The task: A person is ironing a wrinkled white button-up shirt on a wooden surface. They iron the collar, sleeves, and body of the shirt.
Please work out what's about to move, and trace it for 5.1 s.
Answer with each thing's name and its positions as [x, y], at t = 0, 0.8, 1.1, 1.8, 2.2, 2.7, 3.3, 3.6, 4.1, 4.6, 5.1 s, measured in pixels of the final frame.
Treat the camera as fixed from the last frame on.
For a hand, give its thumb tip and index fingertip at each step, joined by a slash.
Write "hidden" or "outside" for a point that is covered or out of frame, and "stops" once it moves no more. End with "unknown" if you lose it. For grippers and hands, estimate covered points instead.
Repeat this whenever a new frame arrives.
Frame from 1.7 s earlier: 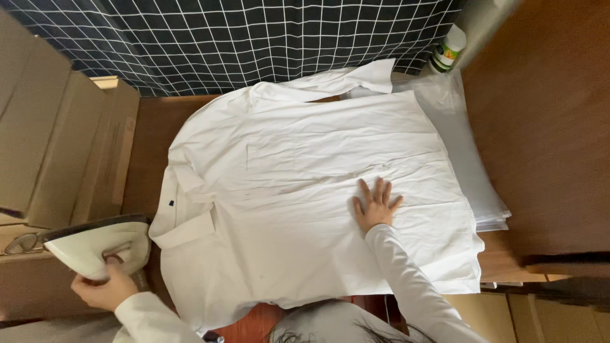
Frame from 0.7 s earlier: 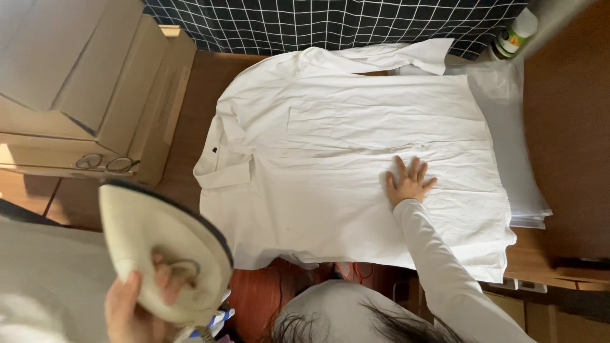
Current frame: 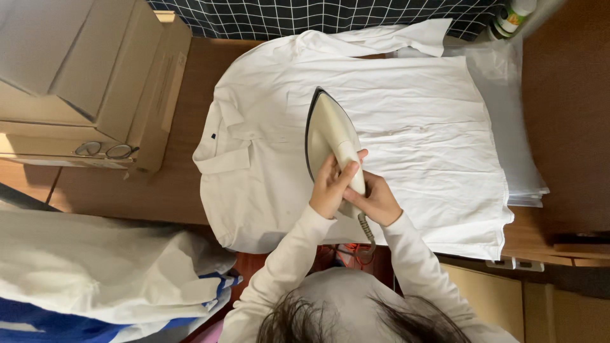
cream electric iron: [334, 145] [293, 189] [288, 179] [278, 167] [281, 188] [280, 187] [269, 171] [270, 186] [255, 181] [247, 172] [238, 175]
left hand: [359, 163]/[353, 146] [236, 209]/[223, 195] [230, 211]/[219, 195] [227, 217]/[197, 209] [226, 221]/[213, 229] [214, 228]/[214, 233] [221, 232]/[216, 233] [236, 235]/[221, 237] [224, 233]/[218, 234] [211, 238]/[216, 235] [213, 243]/[216, 238]
right hand: [341, 190]/[346, 189] [289, 188]/[298, 176] [288, 176]/[290, 163] [282, 166]/[283, 156] [284, 182]/[280, 172] [283, 181]/[278, 170] [268, 169]/[274, 157] [270, 181]/[270, 167] [258, 178]/[257, 165] [245, 169]/[250, 157] [240, 172]/[244, 162]

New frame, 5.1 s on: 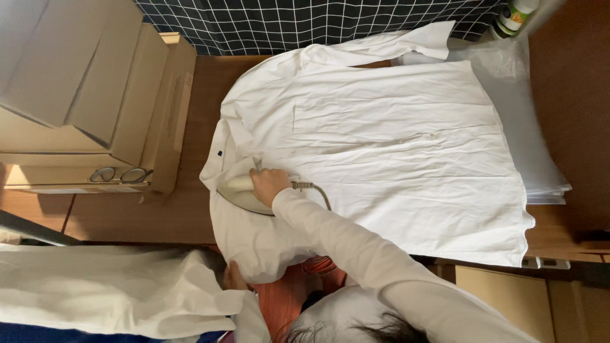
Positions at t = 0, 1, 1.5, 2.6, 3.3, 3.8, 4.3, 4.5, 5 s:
cream electric iron: [254, 192] [249, 200] [251, 197] [264, 207] [268, 204] [272, 203] [276, 185] [280, 183] [292, 185]
left hand: [231, 262]/[233, 256] [231, 261]/[237, 263] [232, 261]/[237, 263] [231, 261]/[237, 265] [231, 260]/[237, 259] [229, 258]/[229, 258] [226, 253]/[229, 253] stops
right hand: [255, 190]/[259, 179] [253, 195]/[252, 185] [253, 193]/[255, 180] [264, 201]/[261, 190] [266, 198]/[263, 187] [273, 197]/[270, 184] [274, 181]/[278, 167] [278, 181]/[279, 169] [292, 182]/[290, 168]

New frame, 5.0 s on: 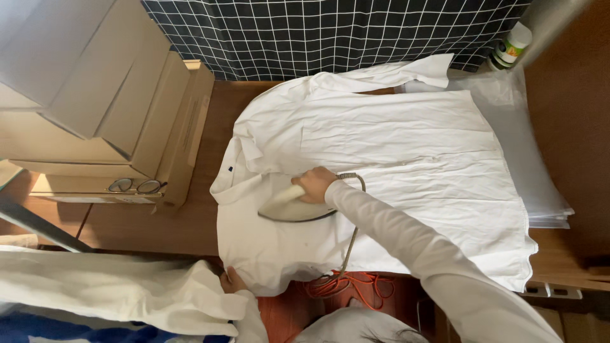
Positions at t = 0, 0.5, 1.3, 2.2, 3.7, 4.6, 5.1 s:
cream electric iron: [298, 202] [312, 207] [320, 203] [338, 217] [339, 204] [358, 193] [364, 206]
left hand: [229, 267]/[229, 268] [230, 268]/[225, 266] [257, 236]/[245, 221] stops
right hand: [299, 199]/[297, 186] [317, 202]/[316, 191] [322, 202]/[322, 186] [344, 212]/[339, 200] [344, 203]/[340, 187] [360, 187]/[369, 174] [367, 203]/[376, 191]

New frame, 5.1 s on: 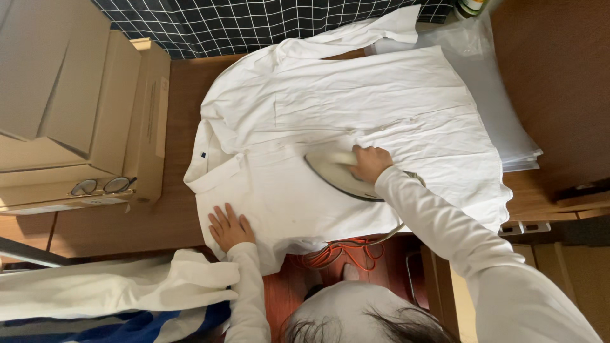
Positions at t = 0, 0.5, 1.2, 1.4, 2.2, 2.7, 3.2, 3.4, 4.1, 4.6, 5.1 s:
cream electric iron: [347, 171] [336, 191] [348, 195] [348, 198] [388, 184] [366, 200] [361, 203] [364, 205] [399, 187] [410, 177] [445, 163]
left hand: [243, 216]/[228, 204] [282, 193]/[274, 177] [279, 194]/[272, 177] [278, 195]/[271, 178] [275, 193]/[271, 176] [315, 177]/[305, 155] [314, 167]/[303, 146] [311, 166]/[301, 144] [311, 187]/[293, 161] [303, 190]/[290, 167] [302, 189]/[289, 167]
right hand: [350, 167]/[357, 155] [325, 181]/[330, 186] [341, 185]/[348, 185] [341, 193]/[345, 196] [387, 171]/[390, 182] [361, 199]/[367, 201] [355, 198]/[359, 201] [357, 199]/[360, 202] [397, 178]/[399, 186] [405, 163]/[410, 175] [448, 150]/[450, 166]

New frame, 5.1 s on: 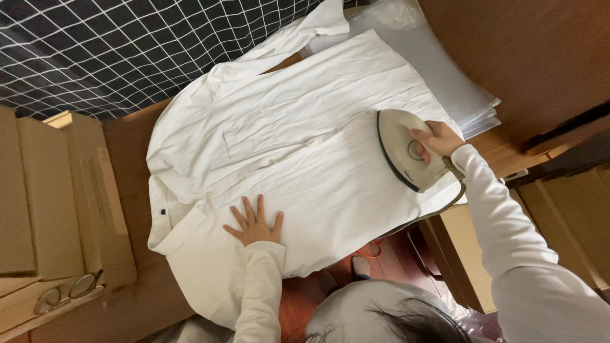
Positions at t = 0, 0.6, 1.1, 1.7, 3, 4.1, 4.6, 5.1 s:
cream electric iron: [412, 149] [426, 134] [427, 136] [433, 142] [427, 153] [461, 188] [433, 186] [430, 170]
right hand: [410, 135]/[418, 150] [419, 120]/[429, 128] [425, 122]/[430, 134] [434, 132]/[438, 139] [426, 142]/[432, 150] [459, 176]/[467, 195] [428, 177]/[437, 182] [434, 167]/[441, 169]

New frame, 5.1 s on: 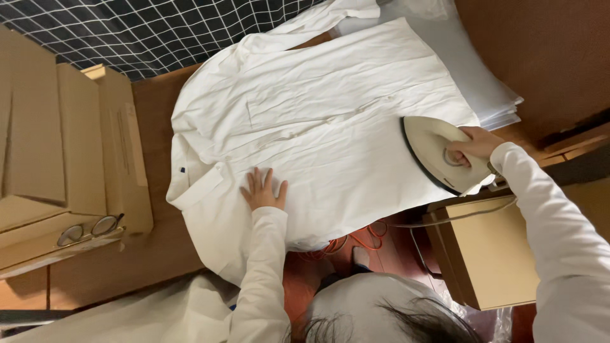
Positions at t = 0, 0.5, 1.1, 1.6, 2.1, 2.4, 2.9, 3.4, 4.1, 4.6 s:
cream electric iron: [445, 152] [414, 109] [254, 114] [243, 113] [229, 110] [227, 112] [221, 106] [217, 106] [223, 99] [240, 97]
left hand: [285, 183]/[272, 171] [237, 161]/[226, 147] [232, 160]/[206, 153] [232, 160]/[203, 156] [230, 161]/[202, 159] [229, 161]/[200, 159] [228, 161]/[201, 156] [227, 161]/[207, 153] stops
right hand: [449, 149]/[456, 152] [416, 105]/[426, 97] [257, 109]/[244, 100] [245, 107]/[233, 98] [226, 107]/[220, 96] [224, 106]/[219, 97] [217, 98]/[218, 88] [213, 99]/[213, 87] [221, 88]/[223, 80] [237, 90]/[236, 79]

